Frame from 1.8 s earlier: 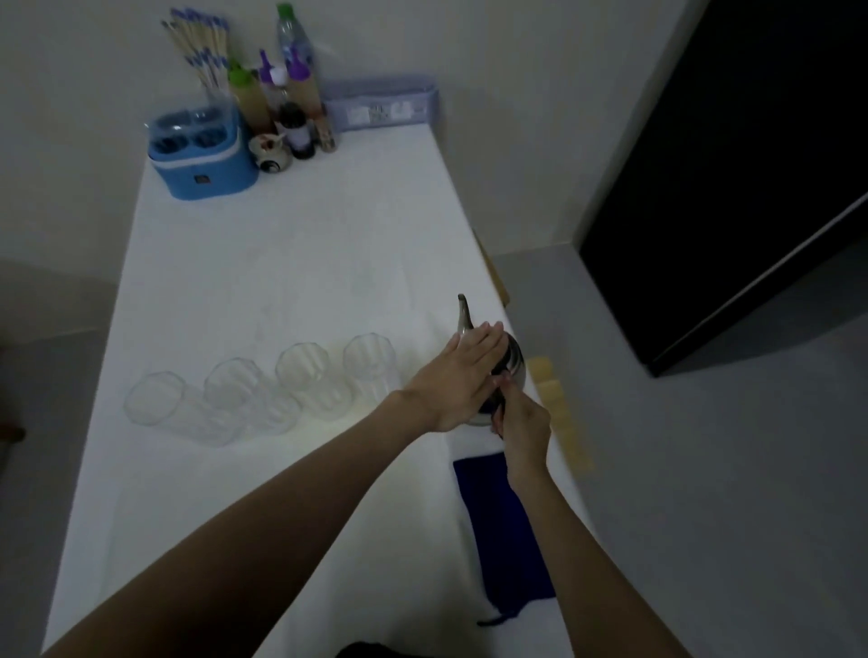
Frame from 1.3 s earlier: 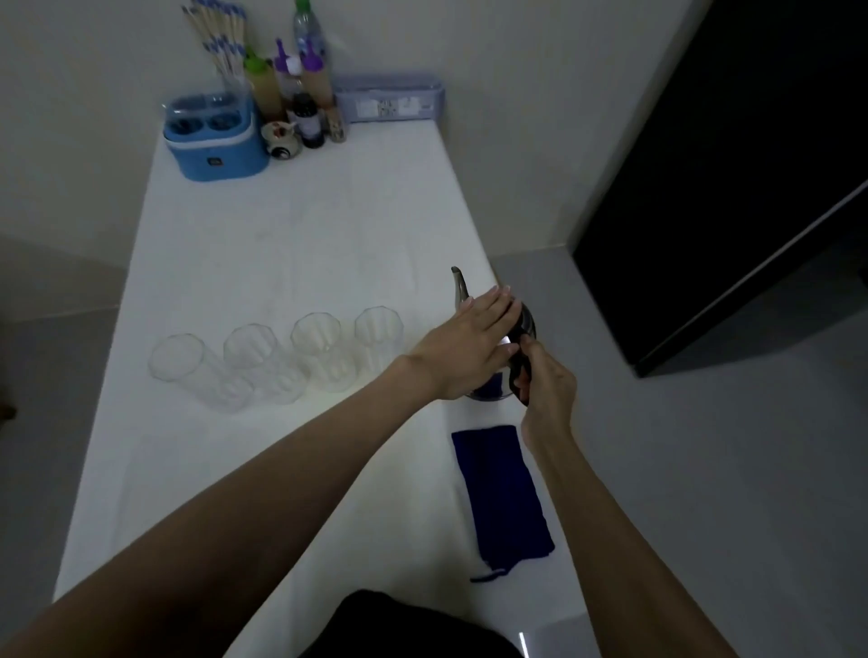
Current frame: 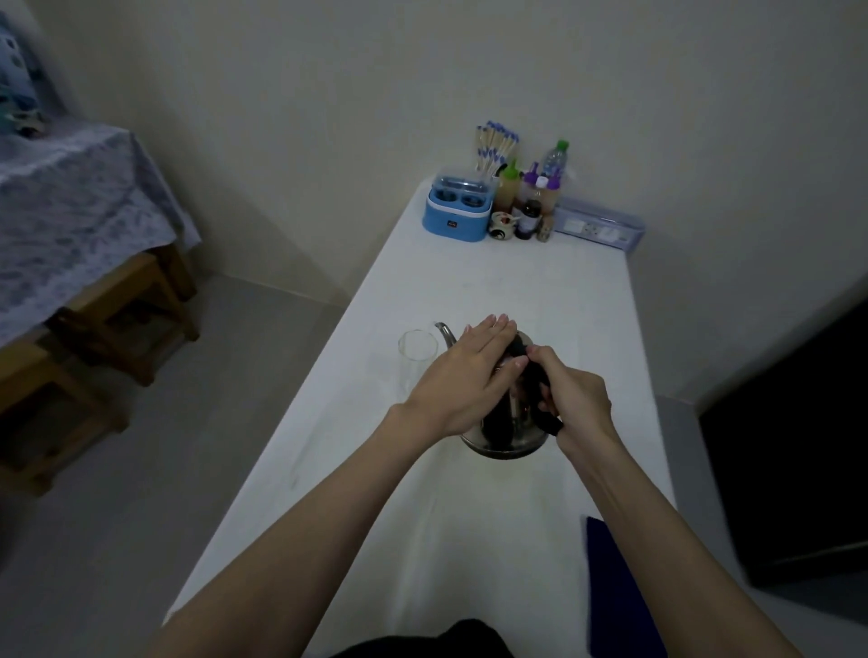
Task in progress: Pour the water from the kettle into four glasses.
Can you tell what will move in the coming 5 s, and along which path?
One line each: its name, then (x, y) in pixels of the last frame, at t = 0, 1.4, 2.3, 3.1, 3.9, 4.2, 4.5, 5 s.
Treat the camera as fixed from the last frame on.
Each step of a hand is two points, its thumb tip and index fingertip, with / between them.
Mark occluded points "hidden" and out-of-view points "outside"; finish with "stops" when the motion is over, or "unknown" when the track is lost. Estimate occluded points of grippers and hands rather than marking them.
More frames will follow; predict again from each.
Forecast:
stainless steel kettle: (505, 400) (531, 401) (534, 395) (540, 392) (537, 393) (526, 394) (514, 388) (567, 396)
left hand: (519, 358)/(512, 319) (531, 352)/(520, 310) (530, 349)/(516, 306) (532, 346)/(516, 302) (531, 346)/(516, 301) (533, 344)/(520, 298) (542, 338)/(531, 289) (584, 349)/(572, 300)
right hand: (527, 347)/(532, 375) (541, 327)/(549, 366) (540, 317)/(549, 360) (542, 311)/(552, 357) (542, 309)/(548, 354) (542, 318)/(550, 360) (546, 322)/(543, 354) (590, 325)/(607, 360)

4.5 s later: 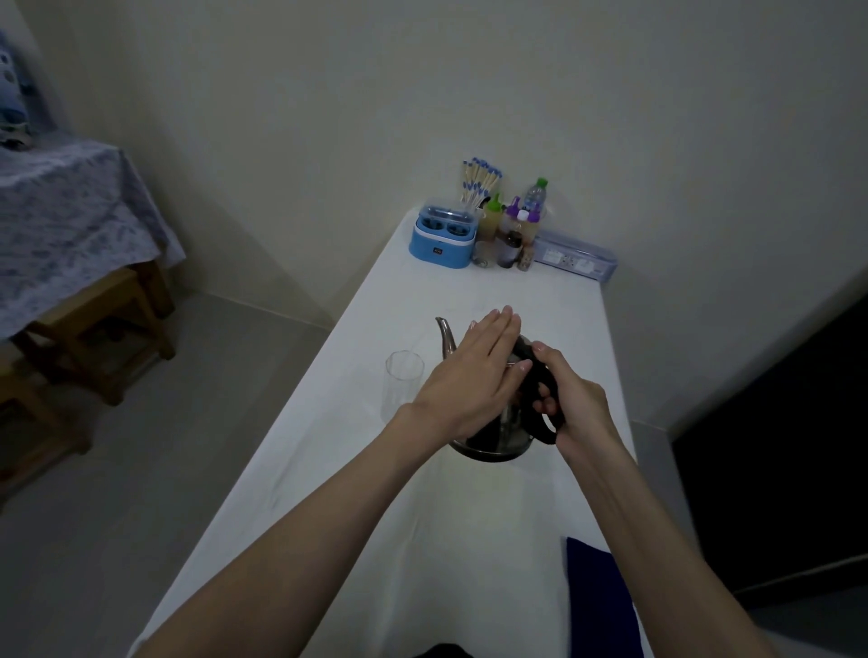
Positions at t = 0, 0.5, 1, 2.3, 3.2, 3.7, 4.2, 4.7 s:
stainless steel kettle: (499, 404) (548, 412) (572, 428) (585, 431) (585, 426) (588, 426) (589, 427) (582, 429)
left hand: (525, 357)/(515, 312) (564, 368)/(553, 324) (566, 388)/(555, 344) (571, 389)/(555, 350) (566, 383)/(552, 344) (568, 384)/(553, 345) (569, 387)/(556, 346) (579, 385)/(568, 339)
right hand: (529, 343)/(526, 373) (569, 346)/(584, 379) (574, 357)/(588, 396) (576, 358)/(593, 402) (568, 354)/(592, 401) (574, 354)/(593, 399) (574, 355)/(594, 399) (590, 356)/(599, 399)

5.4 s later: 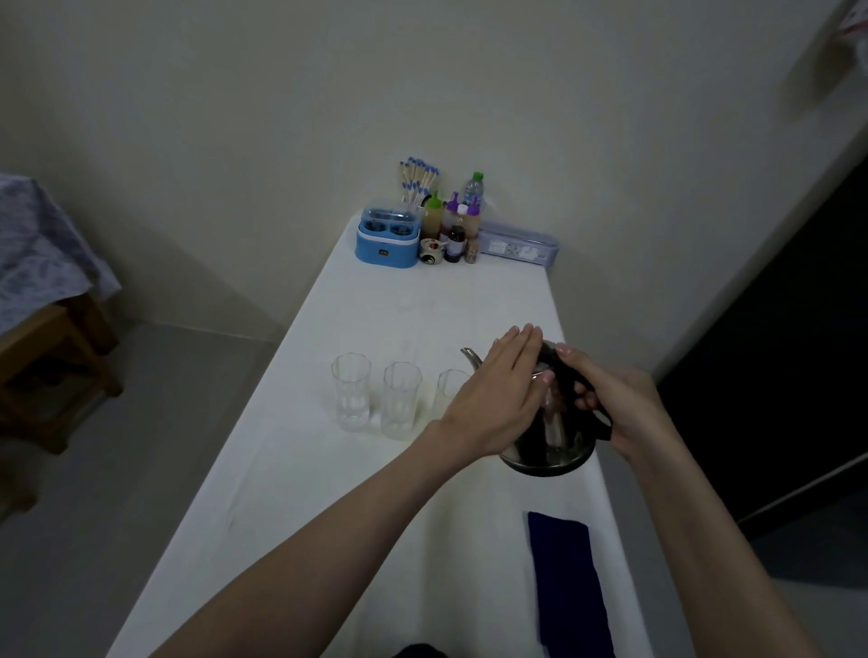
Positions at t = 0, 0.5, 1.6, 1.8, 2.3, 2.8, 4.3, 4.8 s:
stainless steel kettle: (545, 411) (567, 424) (573, 413) (571, 412) (569, 411) (571, 408) (563, 416) (599, 428)
left hand: (546, 369)/(534, 326) (547, 386)/(531, 351) (549, 377)/(533, 342) (547, 377)/(531, 341) (543, 377)/(529, 341) (543, 374)/(529, 339) (557, 379)/(543, 338) (592, 394)/(579, 351)
right hand: (554, 347)/(565, 378) (553, 355)/(570, 394) (552, 347)/(576, 386) (550, 345)/(574, 385) (545, 345)/(569, 381) (546, 341)/(569, 376) (565, 354)/(575, 392) (600, 370)/(611, 402)

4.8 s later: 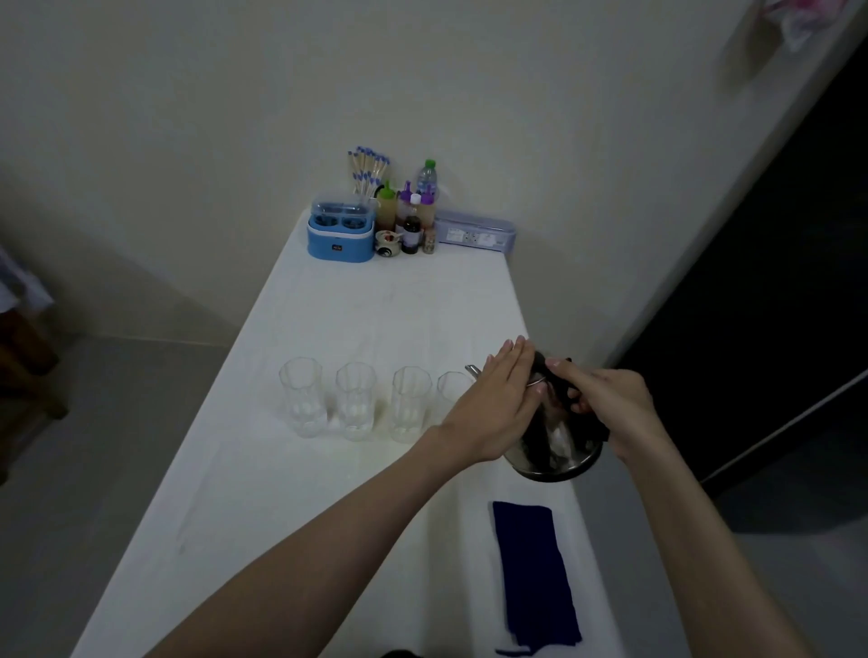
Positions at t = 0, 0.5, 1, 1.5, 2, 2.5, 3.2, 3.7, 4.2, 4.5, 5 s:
stainless steel kettle: (548, 418) (560, 415) (565, 406) (569, 402) (566, 400) (561, 397) (555, 396) stops
left hand: (539, 384)/(526, 341) (537, 382)/(521, 348) (540, 373)/(523, 337) (540, 372)/(521, 335) (535, 371)/(518, 334) (530, 369)/(512, 333) (523, 367)/(505, 333) (519, 368)/(509, 334) (517, 368)/(507, 333) (515, 368)/(500, 334) (515, 369)/(499, 334)
right hand: (546, 359)/(558, 390) (539, 351)/(562, 385) (534, 339)/(567, 373) (532, 340)/(566, 369) (525, 340)/(563, 367) (520, 339)/(559, 366) (511, 340)/(552, 365) (508, 342)/(550, 368) stops

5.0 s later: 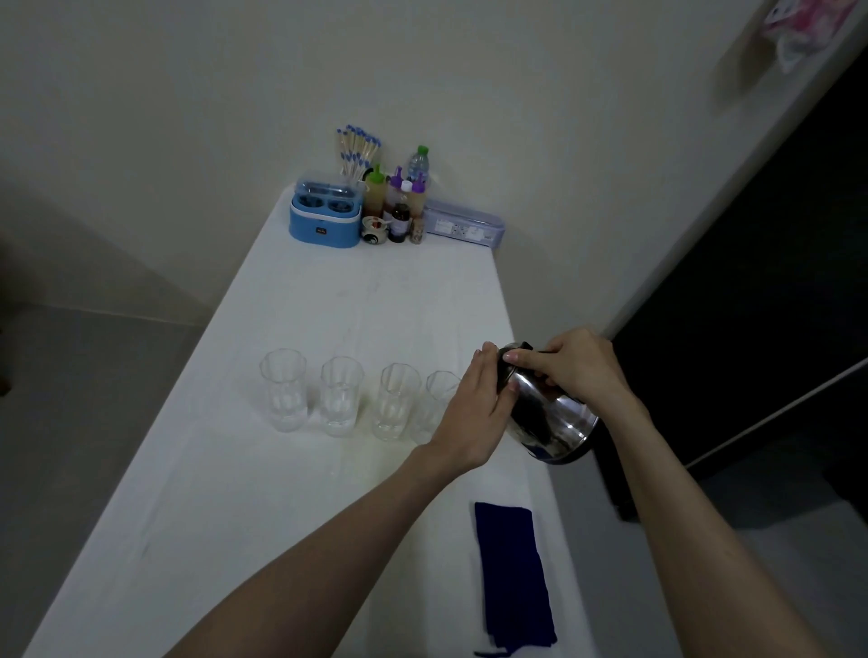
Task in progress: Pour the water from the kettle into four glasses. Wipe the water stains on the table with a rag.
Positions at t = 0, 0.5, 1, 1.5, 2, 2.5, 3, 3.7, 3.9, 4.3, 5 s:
stainless steel kettle: (542, 404) (541, 405) (542, 427) (525, 435) (522, 429) (515, 429) stops
dark blue rag: (514, 574) (514, 574) (514, 574) (514, 574) (514, 574) (512, 570) (457, 519) (447, 541) (420, 503) (316, 540) (318, 490)
left hand: (515, 378)/(498, 340) (512, 380)/(495, 344) (535, 399)/(521, 356) (549, 427)/(551, 391) (542, 430)/(541, 397) (468, 507)/(465, 466) (254, 542)/(231, 505) (241, 550)/(224, 512) (239, 552)/(223, 514) (220, 553)/(203, 515) (146, 564)/(126, 530)
right hand: (503, 353)/(545, 378) (501, 353)/(541, 380) (542, 380)/(545, 390) (560, 442)/(560, 442) (544, 446)/(552, 447) (490, 560)/(497, 537) (441, 504)/(453, 471) (434, 533)/(438, 502) (407, 494)/(421, 466) (304, 558)/(290, 528) (302, 489)/(324, 450)

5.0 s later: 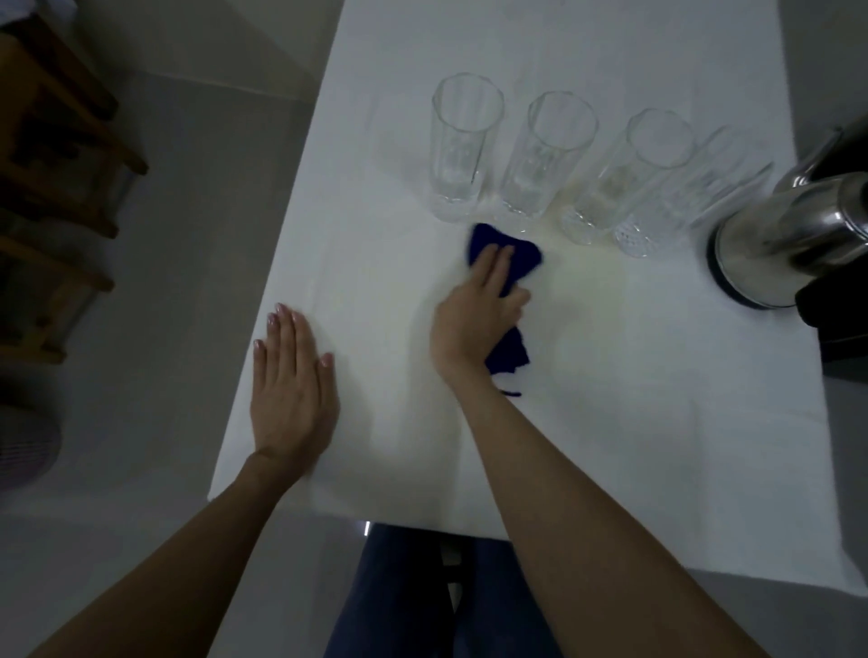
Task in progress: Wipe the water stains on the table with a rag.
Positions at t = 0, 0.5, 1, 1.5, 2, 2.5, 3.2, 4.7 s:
dark blue rag: (503, 298) (551, 375) (380, 349) (636, 407) (559, 452) (576, 324) (458, 299) (718, 412)
left hand: (321, 356)/(292, 317) (319, 356)/(291, 316) (289, 355)/(265, 319) (310, 356)/(272, 320) (310, 356)/(274, 319) (358, 313)/(325, 273) (344, 319)/(315, 280) (584, 362)/(549, 311)
right hand: (477, 294)/(504, 248) (537, 378)/(510, 348) (366, 361)/(346, 332) (618, 397)/(621, 356) (545, 461)/(520, 433) (550, 315)/(555, 279) (453, 317)/(433, 281) (707, 405)/(726, 366)

